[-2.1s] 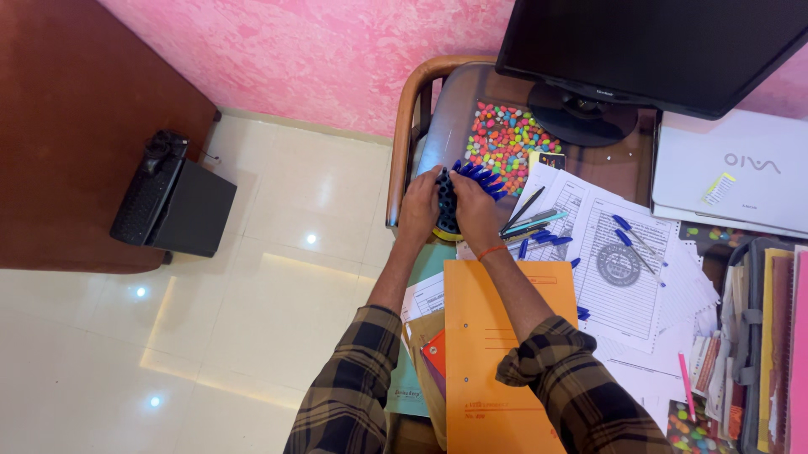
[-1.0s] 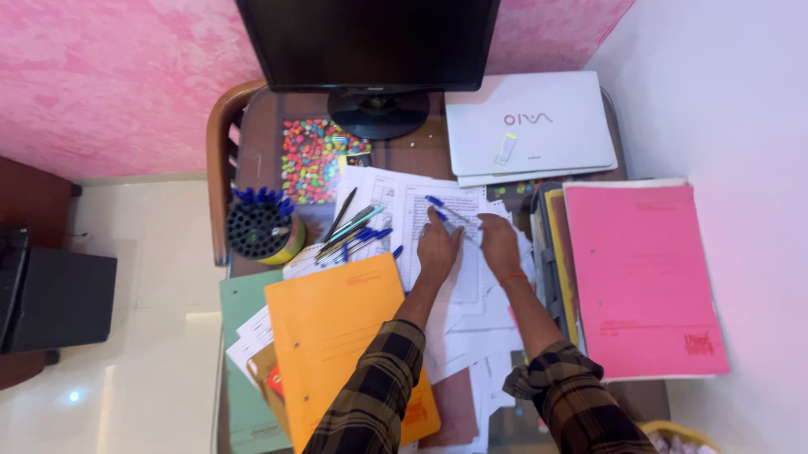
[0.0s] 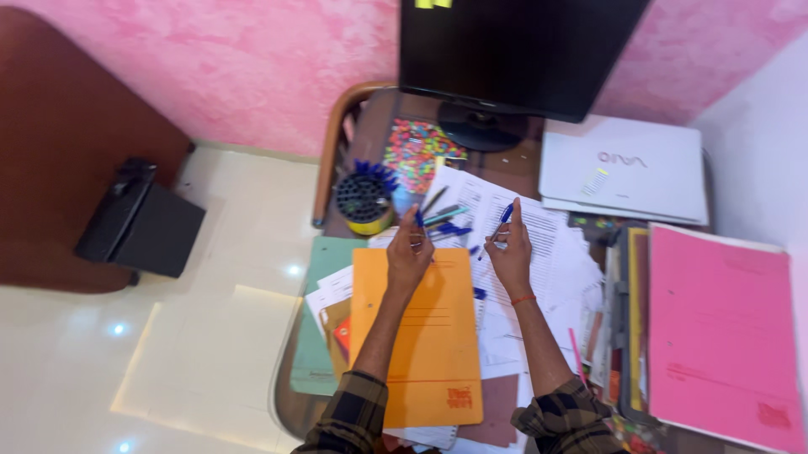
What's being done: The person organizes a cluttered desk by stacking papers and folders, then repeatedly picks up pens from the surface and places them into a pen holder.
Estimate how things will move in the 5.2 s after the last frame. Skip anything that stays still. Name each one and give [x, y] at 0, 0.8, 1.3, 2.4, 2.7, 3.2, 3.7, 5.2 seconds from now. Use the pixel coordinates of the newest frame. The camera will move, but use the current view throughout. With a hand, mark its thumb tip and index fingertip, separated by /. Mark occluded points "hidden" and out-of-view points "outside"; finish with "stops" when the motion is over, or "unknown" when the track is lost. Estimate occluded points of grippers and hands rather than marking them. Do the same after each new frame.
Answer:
blue-capped ballpoint pen: [419, 224] [346, 168] [349, 163] [352, 171] [350, 173] hidden hidden hidden
blue-capped ballpoint pen: [497, 228] [379, 170] [373, 169] [369, 171] [375, 174] hidden hidden hidden
blue-capped ballpoint pen: [472, 251] [472, 251] [472, 251] [472, 251] [472, 251] [472, 251] [472, 251] [497, 222]
blue-capped ballpoint pen: [430, 239] [430, 239] [430, 239] [430, 239] [430, 239] [430, 239] [430, 239] [368, 204]
left hand: [427, 237]/[413, 204] [354, 178]/[347, 161] [361, 179]/[355, 158] [362, 179]/[357, 176] [359, 180]/[354, 176] [352, 191]/[348, 186] [375, 202]/[371, 196] [374, 205]/[365, 193]
right hand: [489, 243]/[517, 201] [386, 178]/[395, 161] [382, 178]/[391, 161] [378, 175]/[376, 167] [384, 180]/[381, 171] [446, 197]/[447, 190] [513, 259]/[513, 254] [519, 210]/[524, 202]

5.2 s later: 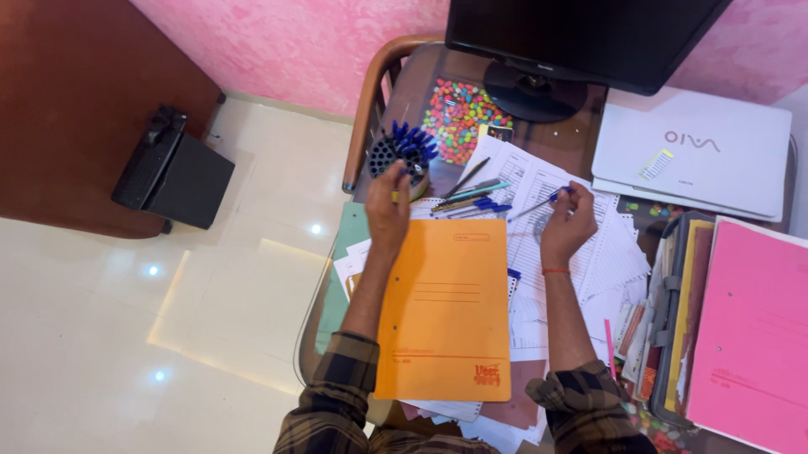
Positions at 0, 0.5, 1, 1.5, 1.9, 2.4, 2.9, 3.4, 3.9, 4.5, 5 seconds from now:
blue-capped ballpoint pen: [538, 204] [426, 164] [404, 153] [396, 152] [396, 148] [399, 155] hidden hidden hidden hidden hidden
blue-capped ballpoint pen: [400, 177] [344, 152] [367, 143] [378, 146] [386, 148] [383, 149] hidden hidden hidden hidden hidden
blue-capped ballpoint pen: [482, 211] [482, 211] [482, 211] [482, 211] [482, 211] [482, 211] [482, 211] [482, 211] [504, 211] [527, 214] [353, 148]
left hand: [406, 178]/[398, 164] [348, 151]/[340, 138] [364, 145]/[359, 136] [373, 154]/[373, 144] [384, 156]/[382, 145] [385, 154]/[381, 142] [386, 188]/[374, 174] [472, 206]/[473, 189] [499, 213]/[499, 208] [531, 220]/[530, 202] [353, 154]/[349, 139]
right hand: [562, 192]/[569, 184] [435, 160]/[445, 149] [408, 159]/[412, 153] [399, 162]/[398, 151] [402, 159]/[394, 144] [407, 168]/[397, 151] [481, 221]/[484, 214] [552, 275]/[555, 273] [550, 263]/[550, 260] [557, 259]/[561, 254] [497, 254]/[500, 248]

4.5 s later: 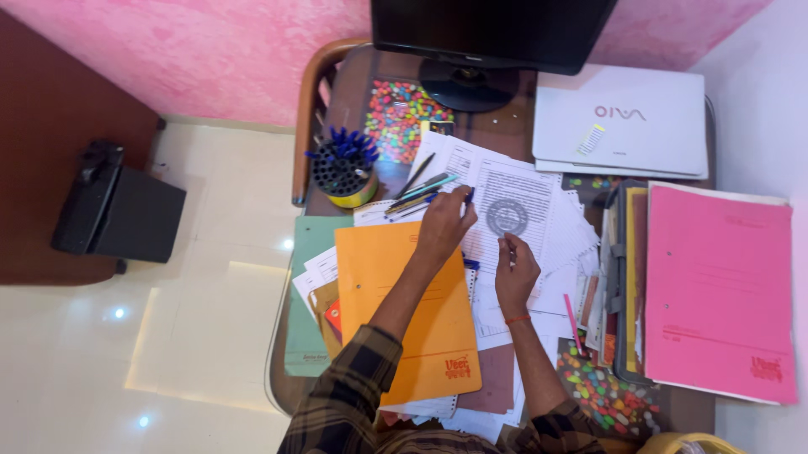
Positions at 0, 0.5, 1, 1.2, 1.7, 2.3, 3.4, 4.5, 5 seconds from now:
blue-capped ballpoint pen: [466, 202] [283, 162] [302, 156] [301, 156] [319, 159] hidden hidden hidden hidden
blue-capped ballpoint pen: [412, 211] [412, 211] [412, 211] [412, 211] [412, 211] [412, 211] [440, 199] [395, 263] [324, 272]
blue-capped ballpoint pen: [471, 264] [471, 264] [471, 264] [471, 264] [471, 264] [471, 264] [466, 257] [531, 255] [472, 256]
left hand: [471, 207]/[467, 190] [284, 168]/[276, 153] [301, 161]/[295, 150] [302, 162]/[296, 151] [318, 172]/[316, 158] [345, 196]/[340, 187] [435, 203]/[440, 196] [396, 254]/[385, 233] [330, 263]/[308, 244]
right hand: [503, 241]/[506, 235] [445, 245]/[449, 238] [431, 239]/[437, 234] [434, 240]/[439, 234] [440, 242]/[445, 237] [472, 260]/[477, 257] [471, 259]/[472, 256] [554, 280]/[553, 272] [507, 264]/[510, 257]

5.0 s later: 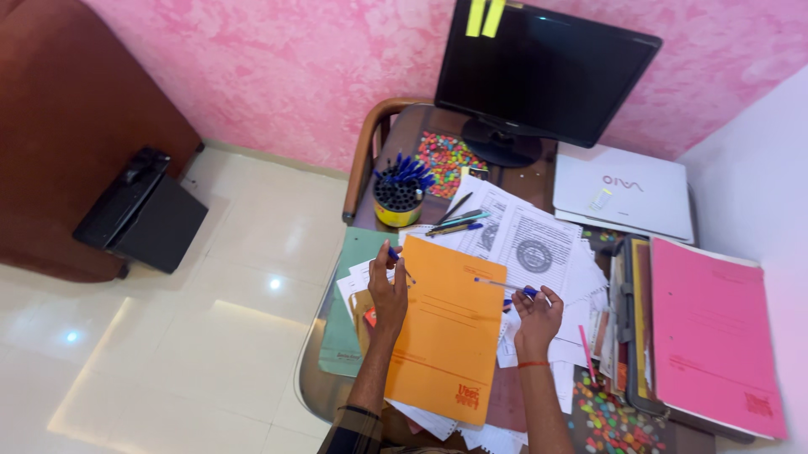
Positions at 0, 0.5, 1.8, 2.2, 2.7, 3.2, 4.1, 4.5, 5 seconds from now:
blue-capped ballpoint pen: [400, 264] [369, 221] [378, 172] [379, 176] hidden hidden hidden hidden hidden
blue-capped ballpoint pen: [508, 286] [477, 246] [459, 251] [459, 251] [439, 183] [416, 170] [390, 158] [388, 159] hidden
left hand: [401, 261]/[387, 241] [376, 221]/[360, 201] [380, 178]/[376, 165] [383, 187]/[378, 168] [384, 208]/[371, 192] [375, 211]/[364, 197] [374, 215]/[363, 200] [377, 214]/[366, 199] [395, 203]/[383, 187]
right hand: [541, 294]/[543, 289] [497, 251]/[512, 245] [478, 252]/[492, 247] [478, 252]/[492, 246] [450, 185]/[463, 177] [416, 170]/[421, 164] [391, 158]/[392, 149] [391, 162]/[389, 151] [403, 182]/[406, 166]

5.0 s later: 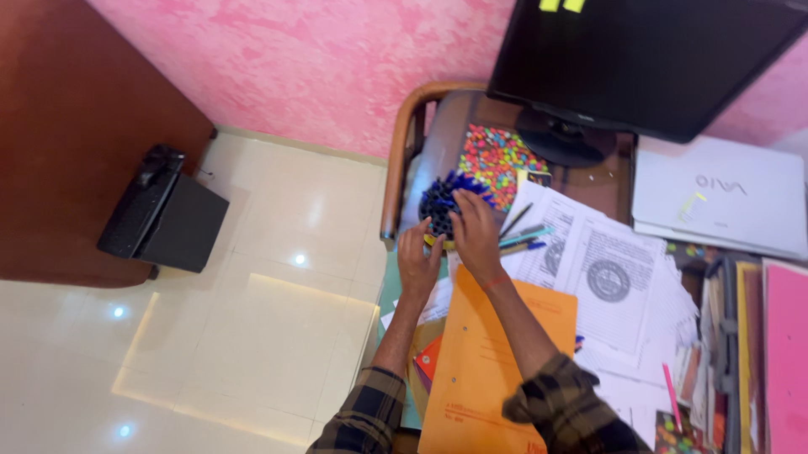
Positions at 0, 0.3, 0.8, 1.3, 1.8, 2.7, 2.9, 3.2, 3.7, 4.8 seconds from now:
blue-capped ballpoint pen: [523, 248] [523, 248] [527, 256] [549, 288] [462, 309] [423, 276] [422, 271] [413, 251] [414, 212] [420, 208]
blue-capped ballpoint pen: [578, 339] [577, 341] [575, 343] [557, 328] [559, 309] [617, 294] [593, 277] [564, 248] [489, 224] [488, 225]
left hand: [441, 237]/[428, 219] [508, 265]/[508, 245] [520, 259]/[520, 256] [550, 293]/[544, 280] [466, 306]/[452, 294] [429, 280]/[420, 258] [428, 274]/[419, 252] [420, 256]/[408, 237] [411, 217]/[408, 202] [421, 228]/[419, 203]
right hand: [454, 215]/[457, 196] [556, 296]/[564, 289] [563, 342]/[571, 342] [549, 331]/[563, 339] [556, 313]/[559, 328] [640, 282]/[673, 273] [617, 267]/[650, 260] [586, 243]/[618, 235] [504, 226]/[525, 216] [500, 230]/[518, 220]

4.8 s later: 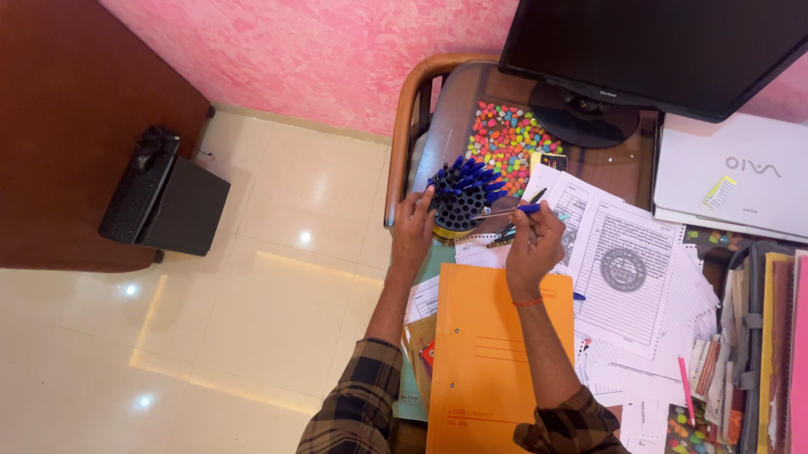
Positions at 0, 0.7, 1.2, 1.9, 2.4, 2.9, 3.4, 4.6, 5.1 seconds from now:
blue-capped ballpoint pen: [508, 212] [464, 192] [455, 193] hidden hidden hidden hidden hidden hidden
blue-capped ballpoint pen: [578, 296] [578, 296] [578, 296] [578, 296] [612, 304] [656, 313] [585, 348] [434, 207] [439, 194]
peach-orange pen: hidden [584, 344] [584, 344] [584, 344] [594, 339] [635, 353] [701, 376] [467, 192] [454, 178]
left hand: [434, 213]/[431, 186] [428, 239]/[410, 214] [435, 248]/[420, 224] [563, 293]/[576, 270] [581, 291]/[583, 288] [649, 316]/[653, 312] [578, 326]/[574, 306] [438, 211]/[428, 202] [443, 203]/[432, 192]
right hand: [519, 215]/[539, 204] [465, 196]/[470, 186] [456, 210]/[450, 195] [594, 340]/[600, 339] [563, 321]/[570, 332] [574, 322]/[578, 327] [701, 328]/[722, 316] [481, 186]/[486, 180] [466, 180]/[465, 175]

